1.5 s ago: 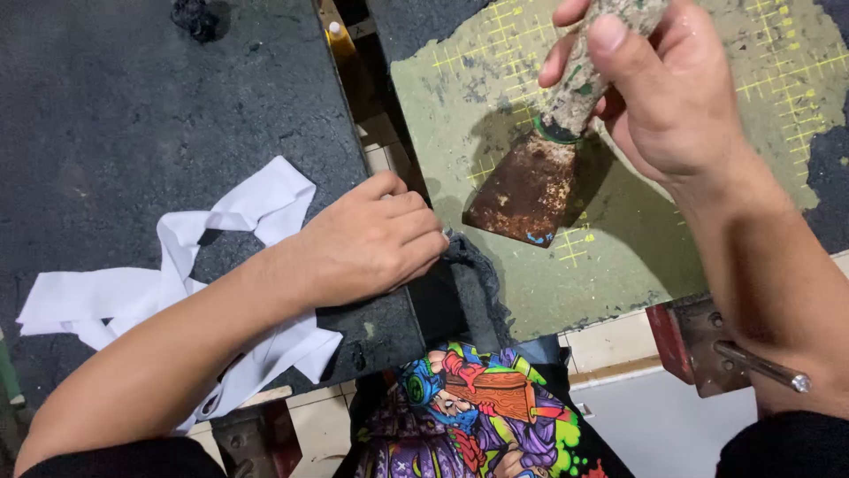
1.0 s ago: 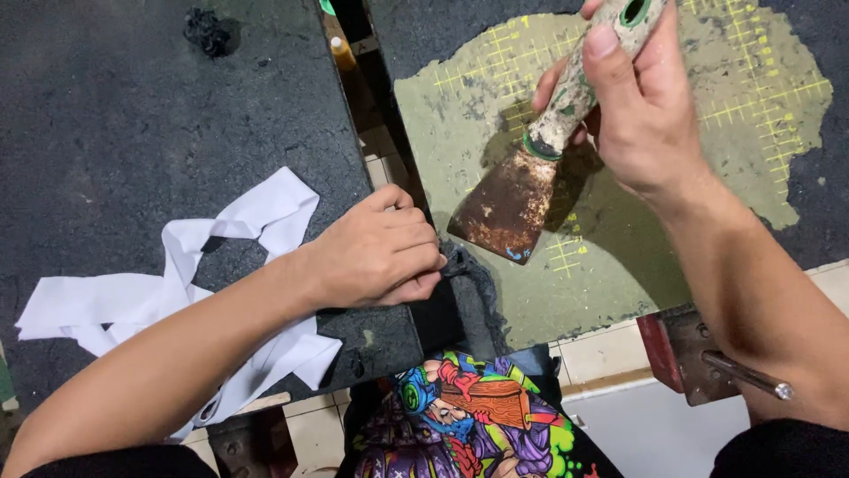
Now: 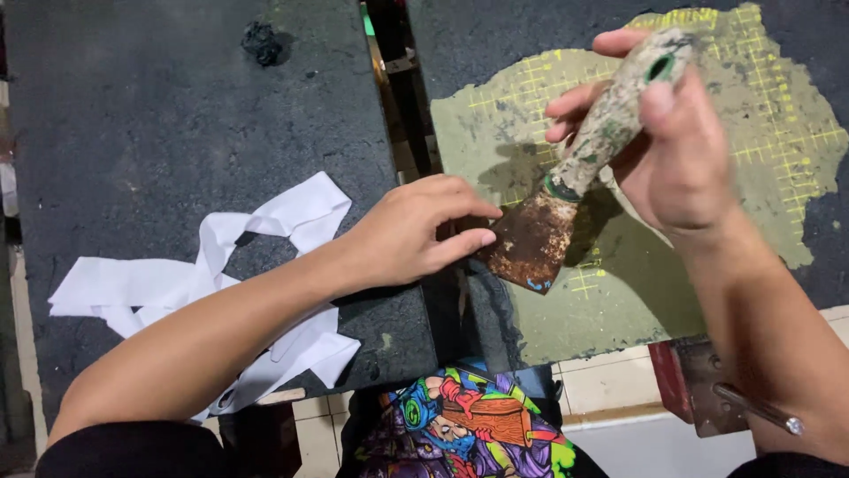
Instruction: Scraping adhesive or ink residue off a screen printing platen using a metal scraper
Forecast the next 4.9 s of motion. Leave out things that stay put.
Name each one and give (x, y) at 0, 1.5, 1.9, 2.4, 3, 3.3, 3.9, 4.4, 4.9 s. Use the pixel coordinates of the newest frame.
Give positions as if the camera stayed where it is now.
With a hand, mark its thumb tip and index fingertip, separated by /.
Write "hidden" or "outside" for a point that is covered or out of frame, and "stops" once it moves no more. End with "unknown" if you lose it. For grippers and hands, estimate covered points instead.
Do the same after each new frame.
rusty metal scraper: (565, 186) (659, 268) (652, 314) (669, 323) (656, 340) (639, 352) (641, 416) (652, 361) (661, 387)
strip of dark ink residue: (483, 276) (476, 267) (470, 266) (469, 263) (471, 264) (469, 263) (473, 271) (483, 280) (490, 285)
left hand: (489, 237)/(499, 217) (533, 369)/(519, 357) (521, 351)/(513, 349) (513, 353)/(509, 359) (516, 349)/(505, 356) (512, 353)/(496, 355) (509, 359)/(513, 358) (505, 369)/(527, 360) (512, 379)/(526, 358)
right hand: (647, 93)/(605, 51) outside/(801, 232) (813, 316)/(808, 337) (830, 339)/(827, 342) (813, 347)/(812, 345) (776, 369)/(794, 390) outside/(758, 446) (824, 378)/(762, 322) (830, 398)/(724, 387)

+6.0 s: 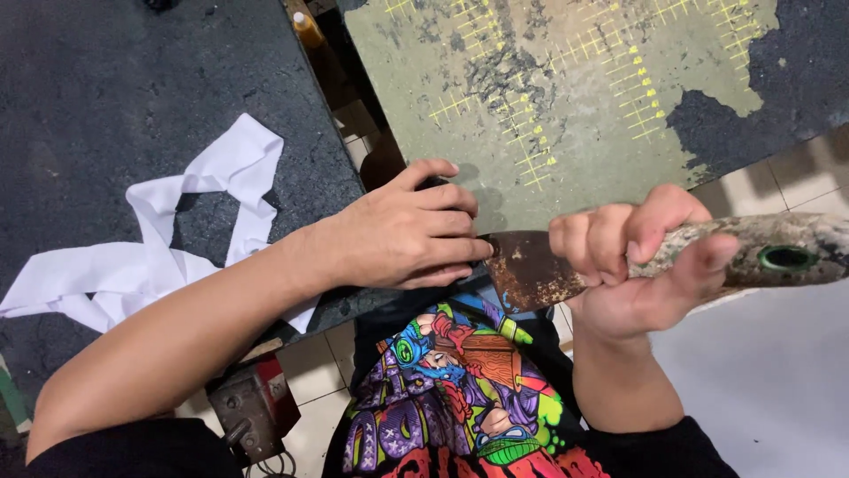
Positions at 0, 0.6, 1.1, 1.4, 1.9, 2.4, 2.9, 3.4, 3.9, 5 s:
rusty metal scraper: (604, 259) (602, 247) (583, 241) (623, 220) (597, 228) (596, 223) (598, 179) (587, 195) (586, 196) (561, 174)
strip of dark ink residue: (435, 183) (430, 184) (427, 183) (439, 199) (432, 195) (437, 190) (442, 198) (431, 191) (430, 169) (448, 225)
left hand: (475, 272)/(491, 250) (479, 265)/(482, 253) (471, 256)/(474, 251) (462, 256)/(463, 256) (458, 296)/(457, 260) (466, 298)/(445, 268) (452, 276)/(462, 255) (456, 287)/(478, 259) (448, 247)/(477, 228) (449, 229)/(445, 215)
right hand: (724, 245)/(639, 251) (727, 222)/(635, 234) (716, 214)/(629, 238) (794, 182)/(699, 193) (741, 196)/(655, 221) (716, 175)/(635, 216) (748, 131)/(655, 157) (704, 155)/(632, 176) (678, 157)/(627, 179) (636, 124)/(597, 157)

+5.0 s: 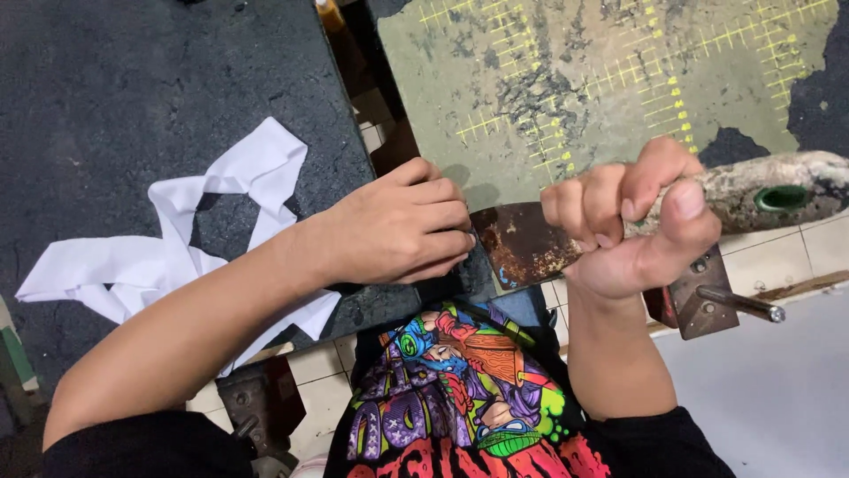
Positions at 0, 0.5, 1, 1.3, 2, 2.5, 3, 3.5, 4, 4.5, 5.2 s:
rusty metal scraper: (594, 226) (584, 222) (596, 219) (609, 221) (568, 240) (578, 231) (615, 242) (608, 264) (590, 268) (591, 267) (635, 255)
strip of dark ink residue: (470, 252) (470, 255) (466, 243) (464, 233) (463, 230) (453, 224) (462, 246) (470, 253) (472, 264) (468, 271) (462, 244)
left hand: (469, 256)/(466, 240) (469, 249)/(448, 240) (463, 261)/(442, 247) (449, 269)/(445, 248) (442, 270)/(459, 246) (440, 269)/(429, 262) (458, 250)/(468, 234) (467, 278)/(472, 260) (469, 273)/(460, 261) (473, 265)/(463, 254) (458, 286)/(466, 267)
right hand: (680, 190)/(632, 211) (661, 198)/(630, 214) (691, 178)/(648, 200) (704, 187)/(664, 204) (632, 250)/(621, 231) (637, 223)/(627, 218) (752, 222)/(716, 229) (682, 265)/(660, 266) (646, 268)/(635, 269) (665, 264)/(647, 263) (775, 246)/(741, 255)

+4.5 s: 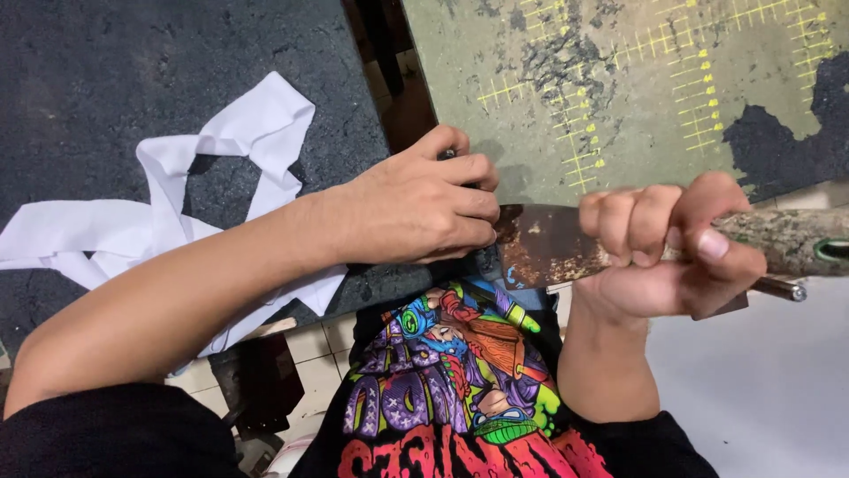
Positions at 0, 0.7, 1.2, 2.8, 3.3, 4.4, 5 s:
rusty metal scraper: (624, 242) (669, 230) (631, 225) outside (540, 12) (516, 3) outside
strip of dark ink residue: (486, 247) (484, 216) (474, 185) (470, 207) hidden (460, 177) (460, 177)
left hand: (491, 241)/(480, 229) (480, 261)/(486, 242) (474, 288)/(488, 250) (471, 204)/(481, 180) (471, 176)/(463, 169) (431, 156)/(445, 158) (458, 95)/(442, 106)
right hand: (707, 239)/(684, 238) (826, 221)/(785, 230) (724, 215)/(695, 220) outside outside outside outside

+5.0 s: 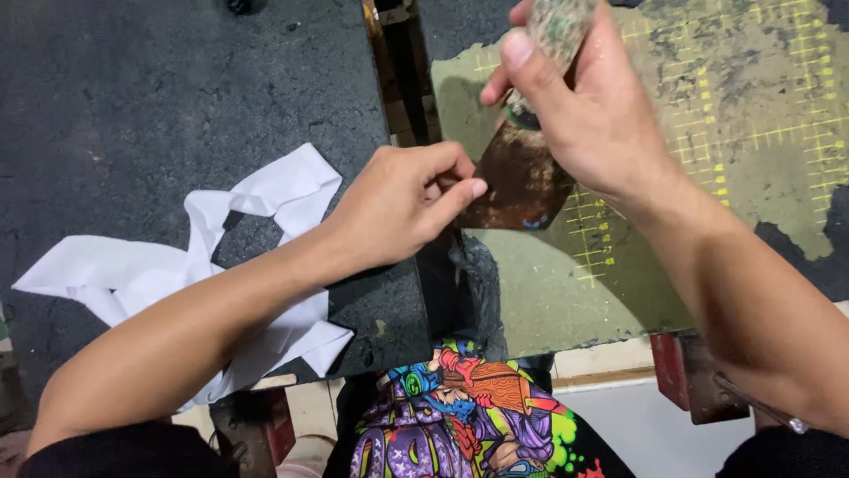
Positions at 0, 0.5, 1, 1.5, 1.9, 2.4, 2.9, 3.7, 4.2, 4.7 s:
rusty metal scraper: (533, 113) (511, 108) (506, 122) (499, 136) (520, 117) (507, 139) (506, 146) (585, 91) (575, 104) (620, 70)
strip of dark ink residue: (478, 259) (478, 259) (478, 259) (478, 259) (478, 259) (478, 259) (478, 259) (510, 276) (502, 283) (501, 288)
left hand: (480, 188)/(464, 195) (470, 184)/(448, 187) (472, 200)/(445, 202) (469, 215)/(442, 214) (474, 193)/(451, 188) (474, 218)/(450, 210) (474, 228)/(451, 223) (479, 280)/(491, 250) (451, 281)/(425, 267) (458, 263)/(467, 255)
right hand: (511, 44)/(517, 21) (467, 108)/(527, 114) (464, 125)/(507, 117) (451, 148)/(497, 162) (468, 113)/(511, 130) (461, 143)/(479, 152) (461, 152)/(476, 157) (618, 29)/(548, 78) (551, 60)/(519, 69) outside/(613, 14)

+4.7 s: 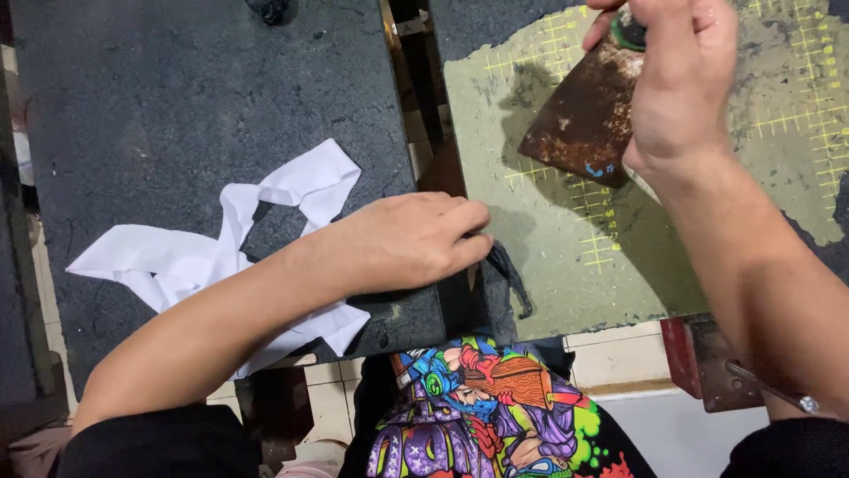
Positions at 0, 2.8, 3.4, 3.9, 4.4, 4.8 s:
rusty metal scraper: (613, 60) hidden hidden (687, 37) (550, 125) (537, 138)

